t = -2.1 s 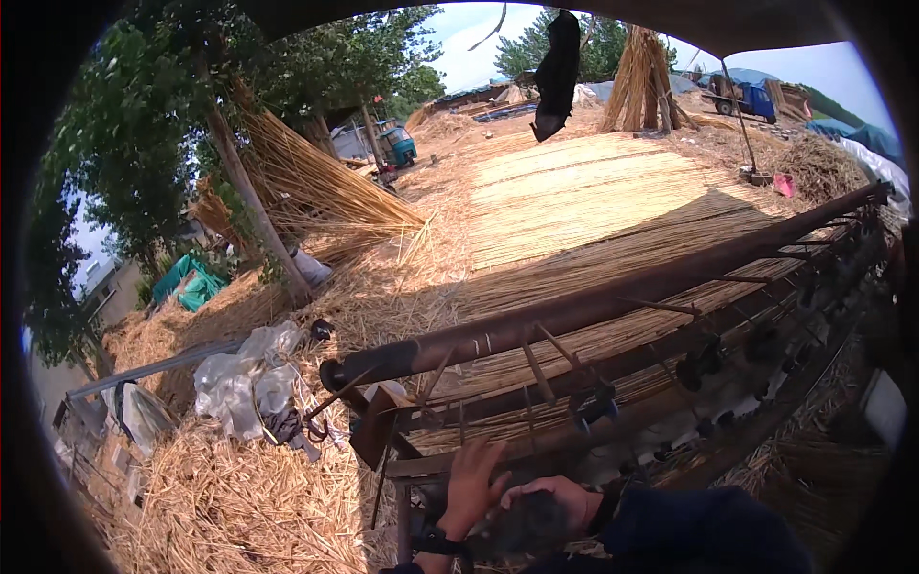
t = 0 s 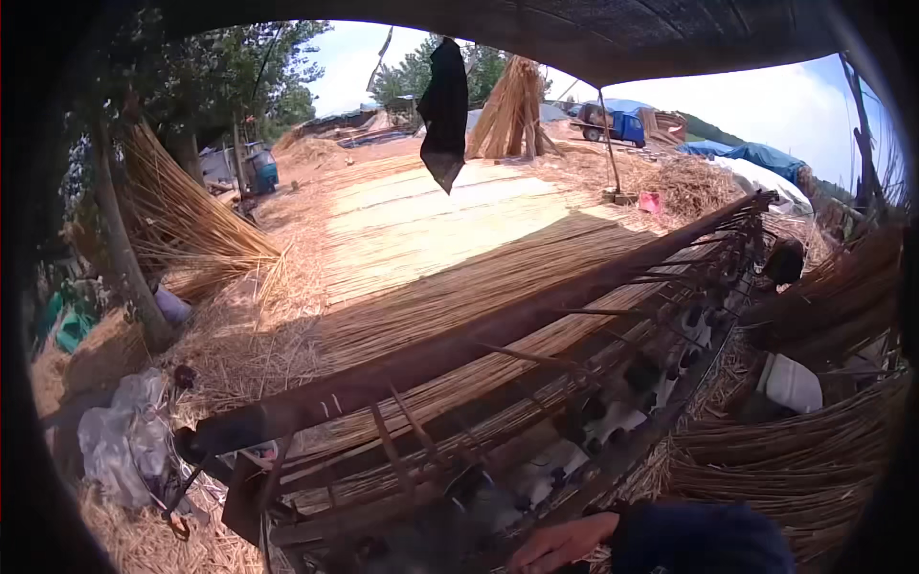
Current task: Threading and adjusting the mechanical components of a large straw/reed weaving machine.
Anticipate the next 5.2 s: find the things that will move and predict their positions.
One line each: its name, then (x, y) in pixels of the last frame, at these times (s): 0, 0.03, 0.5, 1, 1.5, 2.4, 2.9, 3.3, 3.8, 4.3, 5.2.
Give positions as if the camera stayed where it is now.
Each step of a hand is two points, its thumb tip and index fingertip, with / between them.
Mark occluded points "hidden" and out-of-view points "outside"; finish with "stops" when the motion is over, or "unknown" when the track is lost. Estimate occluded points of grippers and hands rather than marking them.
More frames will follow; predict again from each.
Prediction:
dark metal spool of green twine: hidden hidden (375, 536) (386, 523) outside (560, 518) (541, 544) (518, 573) (372, 533) (467, 561) outside
left hand: outside outside (347, 551)/(336, 506) (367, 551)/(375, 552) (359, 498)/(367, 492) (350, 473)/(352, 468) (359, 477)/(357, 472) outside (339, 543)/(345, 537) (373, 494)/(380, 502) outside
right hand: outside outside (373, 528)/(357, 532) (398, 489)/(373, 503) (502, 566)/(501, 572) (577, 486)/(561, 497) (608, 563)/outside (517, 533)/(529, 552) (379, 499)/(368, 509) (460, 541)/(450, 541) outside/(340, 550)

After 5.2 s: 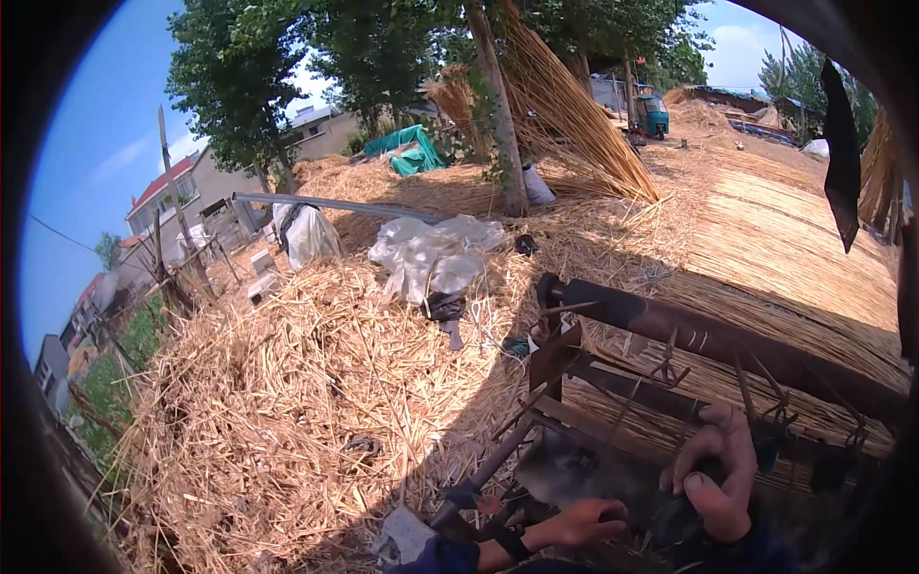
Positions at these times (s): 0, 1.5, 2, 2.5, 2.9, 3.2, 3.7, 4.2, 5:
dark metal spool of green twine: (672, 514) (660, 450) (674, 408) (662, 409) stops
dark metal spool of green twine: hidden hidden hidden hidden hidden (579, 475) (586, 489) (588, 466) (589, 436)
left hand: (623, 524)/(622, 518) (636, 464)/(631, 426) (632, 438)/(622, 376) (590, 430)/(586, 421) (563, 461)/(565, 454) (559, 436)/(560, 422) (576, 461)/(582, 424) (559, 455)/(557, 449) (584, 426)/(605, 398)
right hand: (687, 474)/(697, 416) (666, 432)/(658, 423) (694, 397)/(677, 391) (606, 529)/(614, 520) (605, 523)/(612, 513) (586, 486)/(597, 460) (585, 480)/(578, 464) (635, 558)/(611, 569) (582, 425)/(577, 417)

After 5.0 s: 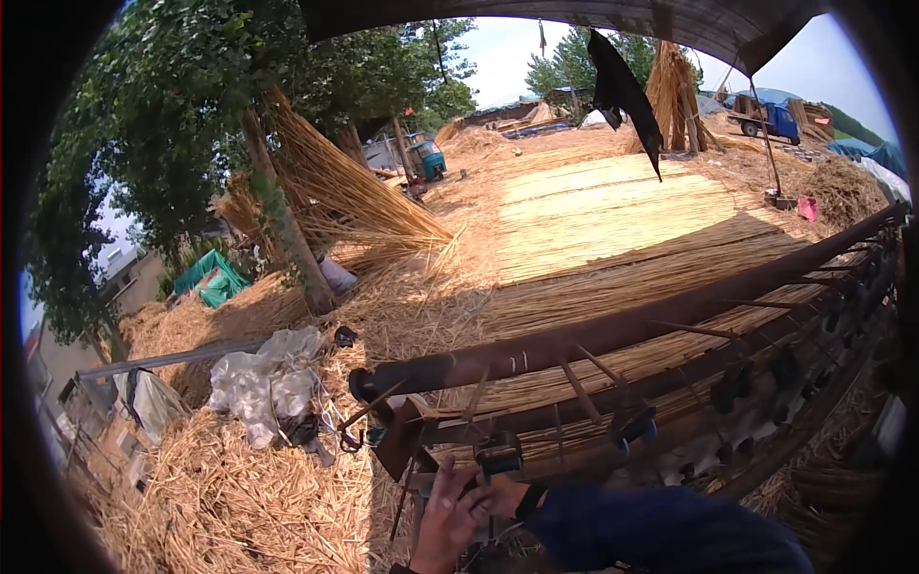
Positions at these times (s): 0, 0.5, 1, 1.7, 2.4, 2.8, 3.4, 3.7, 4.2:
dark metal spool of green twine: (475, 495) (489, 492) (564, 572) (640, 511) (537, 518) (485, 514) (482, 491) (524, 528) (565, 547)
left hand: (448, 502)/(457, 465) (458, 509)/(463, 513) (455, 480)/(476, 467) (474, 435)/(472, 431) (506, 500)/(503, 499) (436, 491)/(452, 452) (455, 491)/(460, 495) (466, 511)/(479, 508) (452, 445)/(462, 445)
right hand: (461, 490)/(453, 485) (505, 456)/(482, 462) (551, 547)/(548, 553) (651, 475)/(635, 483) (645, 502)/(646, 529) (474, 499)/(466, 502) (500, 461)/(480, 470) (527, 492)/(513, 504) (550, 522)/(545, 518)

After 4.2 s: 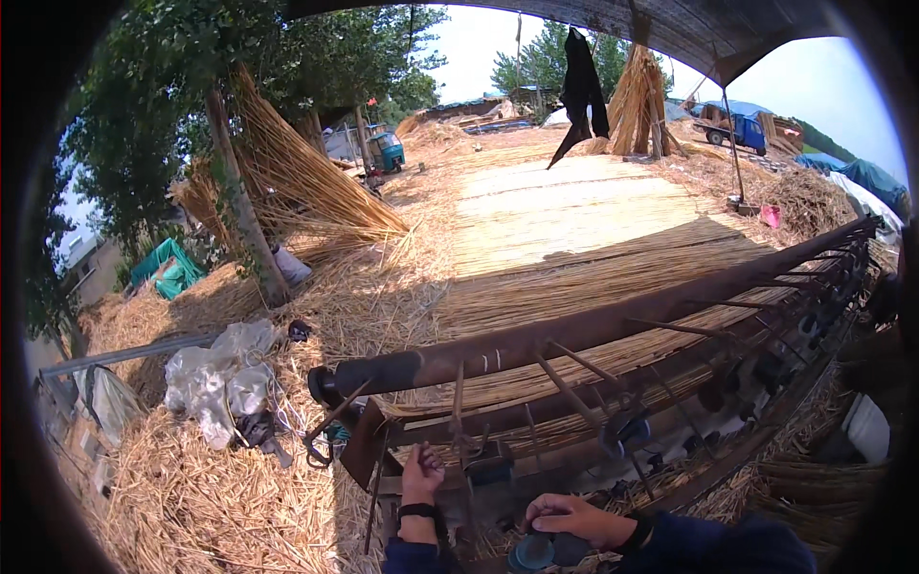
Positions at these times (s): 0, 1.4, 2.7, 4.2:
dark metal spool of green twine: (547, 550) hidden (415, 551) (361, 486)
left hand: (414, 446)/(424, 446) (467, 555)/(462, 552) (372, 521)/(342, 474) (356, 500)/(349, 467)
right hand: (530, 525)/(522, 521) outside (529, 538)/(508, 529) (605, 522)/(602, 514)

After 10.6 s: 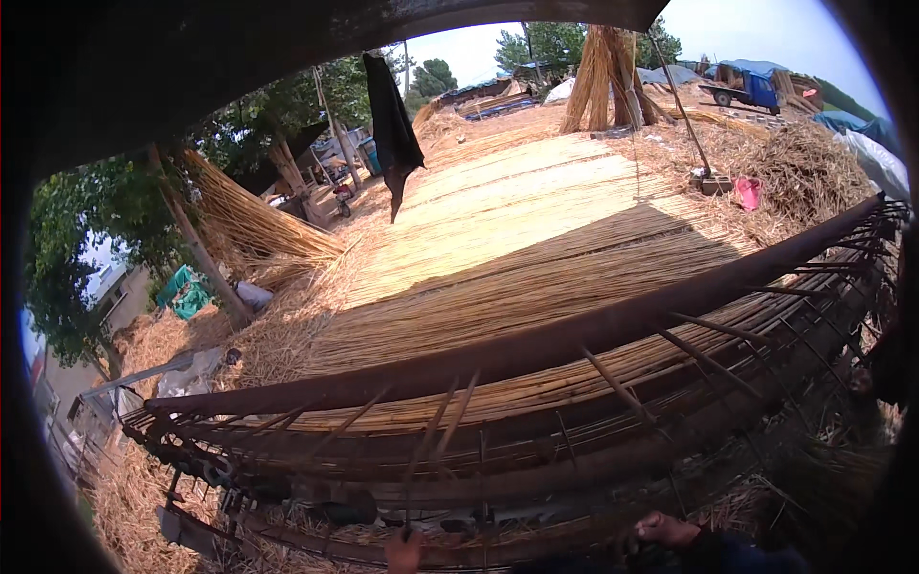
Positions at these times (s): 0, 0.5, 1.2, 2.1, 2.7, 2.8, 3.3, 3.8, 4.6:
dark metal spool of green twine: hidden hidden hidden (612, 440) (711, 521) (721, 507) (761, 461) (764, 476) (589, 455)
left hand: (414, 533)/(407, 523) outside (685, 544)/(687, 527) (571, 440)/(575, 440) (688, 472)/(695, 457) (669, 444)/(681, 436) (600, 399)/(593, 400) (587, 409)/(586, 404) (643, 468)/(625, 441)
right hand: (637, 535)/(634, 551) outside (730, 530)/(708, 522) (630, 429)/(617, 429) (697, 515)/(678, 515) (716, 504)/(695, 500) (747, 469)/(750, 454) (780, 456)/(755, 455) (601, 462)/(598, 458)

